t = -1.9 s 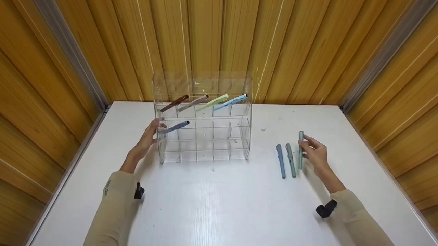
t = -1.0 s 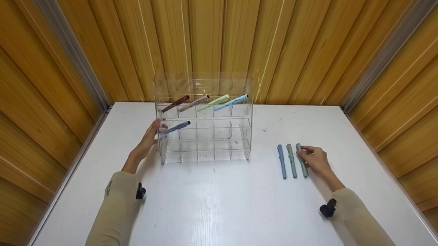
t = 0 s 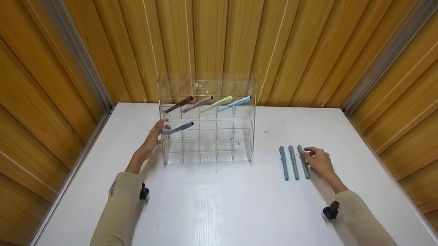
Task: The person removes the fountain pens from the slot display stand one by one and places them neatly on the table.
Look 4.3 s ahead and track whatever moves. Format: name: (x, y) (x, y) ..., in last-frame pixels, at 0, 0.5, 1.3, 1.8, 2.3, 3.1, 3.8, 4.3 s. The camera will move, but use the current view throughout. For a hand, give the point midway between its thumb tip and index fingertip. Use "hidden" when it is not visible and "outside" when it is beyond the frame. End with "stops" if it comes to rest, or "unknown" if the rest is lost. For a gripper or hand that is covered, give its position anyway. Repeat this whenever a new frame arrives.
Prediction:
right hand: (306, 153) (302, 146) (260, 143) (233, 140) (214, 139) (196, 128) (186, 128) (193, 125)

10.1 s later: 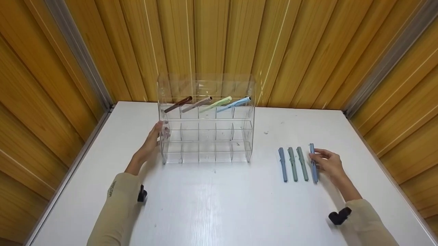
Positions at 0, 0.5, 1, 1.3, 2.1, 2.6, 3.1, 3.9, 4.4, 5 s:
right hand: (315, 154) (313, 157) (313, 158) (314, 158) (319, 149) (307, 137) (285, 132) (261, 116) (250, 106) (241, 103)

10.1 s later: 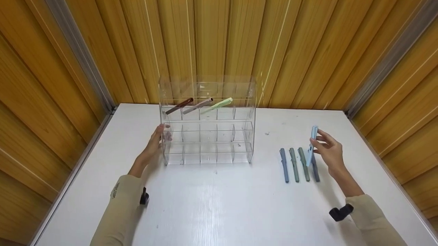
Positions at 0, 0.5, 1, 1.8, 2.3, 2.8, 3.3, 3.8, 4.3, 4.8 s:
light blue fountain pen: (312, 146) (320, 153) (324, 159) (325, 165) stops
right hand: (319, 137) (327, 143) (328, 148) (325, 157) (326, 159) (329, 155) (314, 145) (292, 141) (266, 132) (247, 119)

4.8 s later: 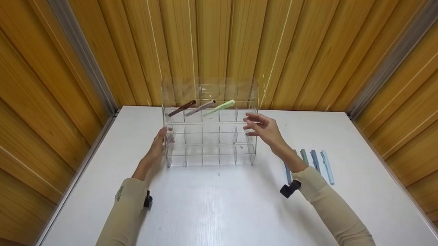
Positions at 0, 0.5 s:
right hand: (250, 121) (240, 112)

